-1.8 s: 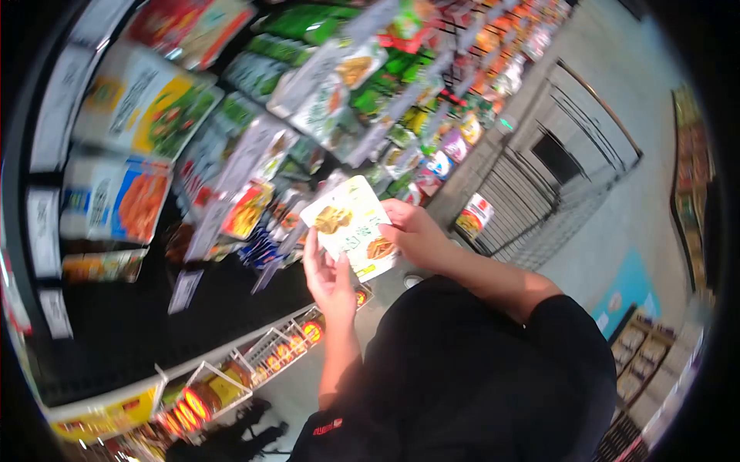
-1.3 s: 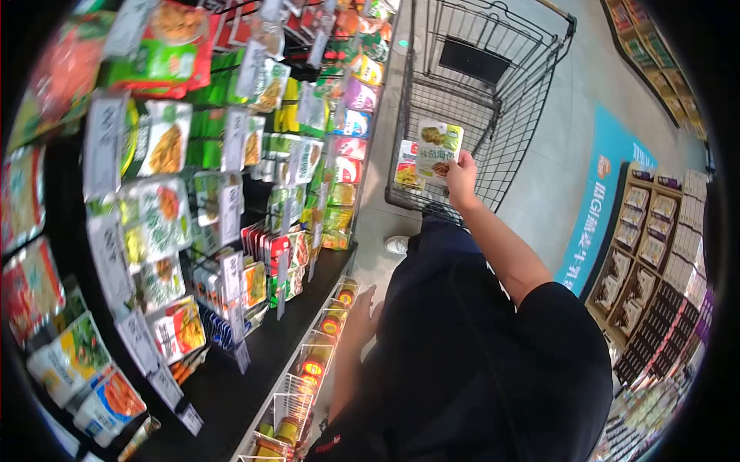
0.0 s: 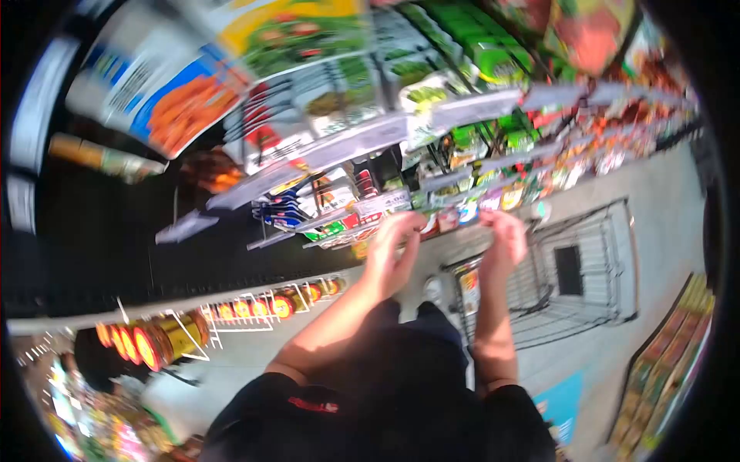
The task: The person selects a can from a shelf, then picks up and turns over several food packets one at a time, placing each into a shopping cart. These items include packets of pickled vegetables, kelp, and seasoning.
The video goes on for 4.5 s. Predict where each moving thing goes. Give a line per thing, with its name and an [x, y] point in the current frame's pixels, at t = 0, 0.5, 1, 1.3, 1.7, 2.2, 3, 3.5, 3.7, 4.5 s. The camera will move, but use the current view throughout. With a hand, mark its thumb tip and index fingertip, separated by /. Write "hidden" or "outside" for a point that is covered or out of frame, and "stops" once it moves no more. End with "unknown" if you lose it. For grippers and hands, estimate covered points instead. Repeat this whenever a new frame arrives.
white and green kelp packet: [343, 106] [343, 121] [347, 162] [367, 230] [373, 252] [342, 262] [351, 252] [410, 243] [459, 261] [484, 299]
left hand: [414, 234]/[418, 221] [341, 173]/[323, 148] [334, 200]/[321, 178] [342, 248]/[350, 237] [339, 259]/[354, 249] [340, 255]/[357, 248] [331, 246]/[337, 251] [380, 252]/[386, 256] [426, 265]/[428, 263] [444, 316]/[444, 319]
right hand: [499, 221]/[494, 214] [352, 148]/[382, 108] [375, 181]/[376, 176] [398, 253]/[393, 240] [419, 250]/[411, 245] [363, 301]/[367, 291] [390, 259]/[395, 222] [431, 254]/[438, 227] [468, 270]/[470, 256] [483, 307]/[485, 306]

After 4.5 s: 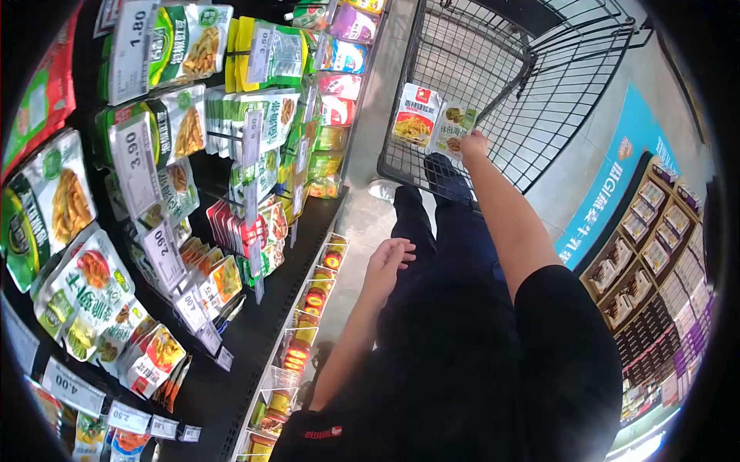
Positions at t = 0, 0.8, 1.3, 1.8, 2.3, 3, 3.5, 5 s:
white and green kelp packet: [108, 347] [108, 347] [108, 347] [113, 365] [137, 384] [190, 391] [189, 393] [211, 393]
left hand: [401, 246]/[408, 242] [322, 288]/[342, 276] [293, 320]/[304, 305] [280, 318]/[290, 303] [238, 362]/[241, 346] [208, 398]/[206, 384] [204, 390]/[196, 375] [221, 378]/[214, 369]
right hand: [463, 136]/[466, 130] [344, 188]/[358, 205] [132, 361]/[101, 362] [128, 365]/[106, 366] [139, 383]/[139, 380] [182, 373]/[187, 378] [189, 392]/[192, 389] [226, 375]/[213, 367]

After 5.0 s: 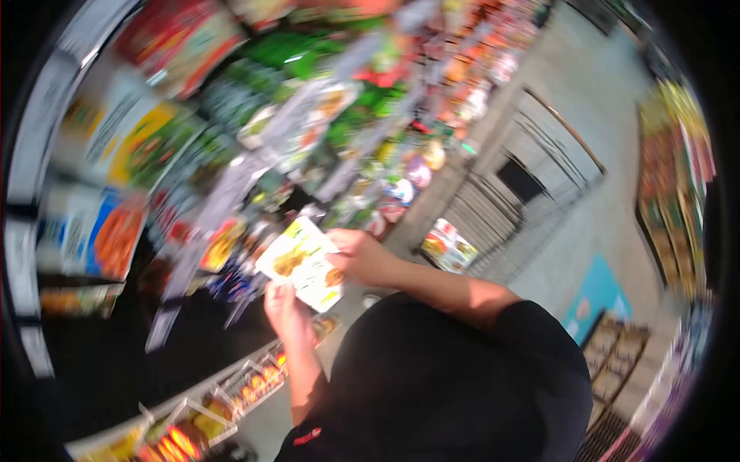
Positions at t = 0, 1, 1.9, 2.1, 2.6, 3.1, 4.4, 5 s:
white and green kelp packet: [303, 264] [467, 252] stops
green and white dried radish packet: [273, 131] [273, 131] [273, 131] [273, 131] [273, 131] [288, 131] [312, 239] [295, 251]
left hand: [290, 279]/[287, 272] [428, 274]/[430, 274] [431, 278]/[433, 277] [415, 283]/[418, 279] [366, 298]/[370, 291] [348, 311]/[353, 302] [275, 280]/[299, 258] [274, 274]/[280, 251]
right hand: [328, 260]/[318, 251] [469, 265]/[469, 262] [458, 276]/[460, 276] [454, 263]/[453, 260] [430, 186]/[434, 178] [309, 136]/[329, 97] [326, 217]/[321, 219] [315, 237]/[306, 242]

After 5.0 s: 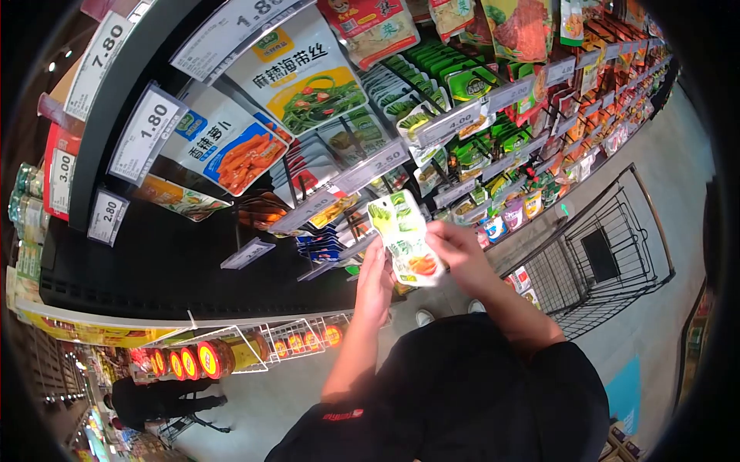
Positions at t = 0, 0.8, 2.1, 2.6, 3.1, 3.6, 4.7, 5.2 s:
green and white dried radish packet: [406, 239] [379, 265] [556, 265] [586, 231] stops
black wire shopping cart: [582, 262] [582, 262] [582, 262] [582, 262] [582, 262] [590, 261] [618, 239] [620, 225]
left hand: [380, 251]/[390, 234] [376, 256]/[411, 251] [494, 298]/[496, 301] [511, 292]/[513, 296] [497, 283]/[500, 284] [464, 271]/[469, 273] [530, 256]/[529, 259] [521, 255]/[521, 255]
right hand: [432, 234]/[421, 235] [443, 241]/[425, 249] [550, 274]/[550, 273] [520, 290]/[517, 295] [505, 307]/[509, 294] [507, 306]/[510, 298] [546, 286]/[542, 275] [555, 268]/[556, 259]

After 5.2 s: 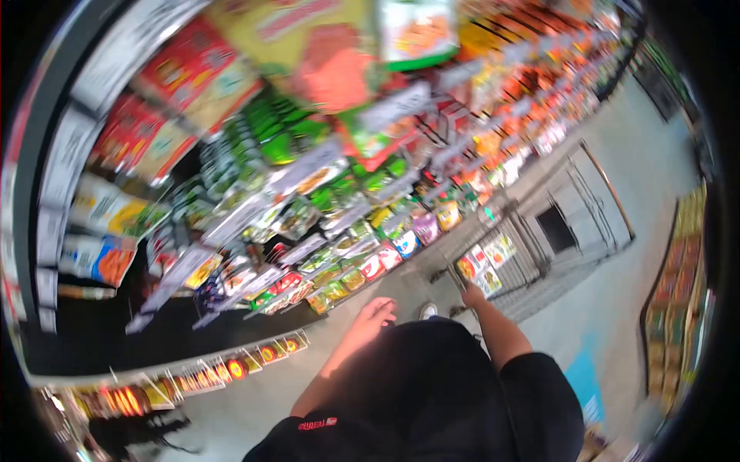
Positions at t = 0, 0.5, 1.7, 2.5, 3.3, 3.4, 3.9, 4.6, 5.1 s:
green and white dried radish packet: hidden [251, 195] [315, 262] [355, 223] [330, 238] [337, 237] [430, 228] [511, 250] [502, 247]
left hand: [387, 304]/[392, 300] [281, 275]/[280, 266] [284, 266]/[286, 265] [350, 253]/[327, 219] [292, 235]/[332, 209] [304, 233]/[346, 211] [410, 248]/[394, 210] [485, 249]/[479, 233] [479, 248]/[471, 243]
right hand: [461, 291]/[465, 279] [368, 259]/[366, 251] [323, 256]/[313, 250] [368, 240]/[362, 223] [375, 231]/[360, 232] [368, 235]/[355, 229] [448, 237]/[445, 224] [512, 257]/[514, 255] [501, 249]/[507, 257]

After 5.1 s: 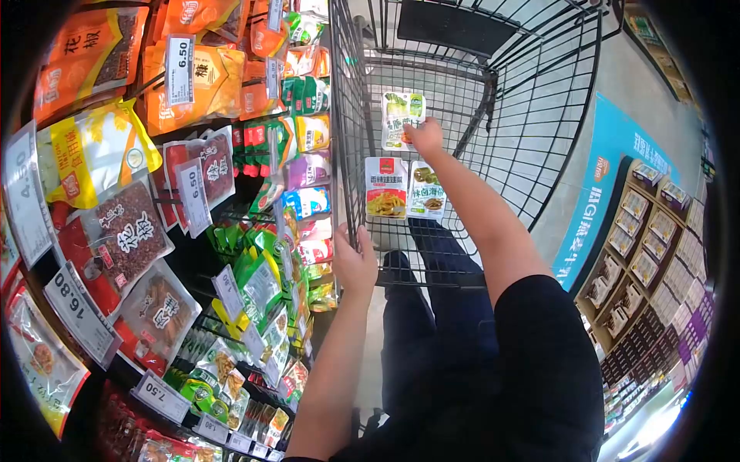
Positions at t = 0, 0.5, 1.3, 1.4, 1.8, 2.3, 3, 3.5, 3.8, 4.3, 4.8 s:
green and white dried radish packet: [404, 121] [388, 122] [388, 130] [388, 130] [388, 130] hidden hidden hidden hidden hidden hidden
left hand: [363, 230]/[349, 227] [361, 230]/[352, 230] [362, 294]/[330, 276] [365, 324]/[343, 304] [280, 460]/[278, 451] outside outside outside outside outside outside
right hand: [405, 126]/[423, 121] [395, 135]/[407, 121] [398, 252]/[389, 265] [380, 276]/[381, 285] [285, 446]/[291, 439] outside outside outside outside outside outside

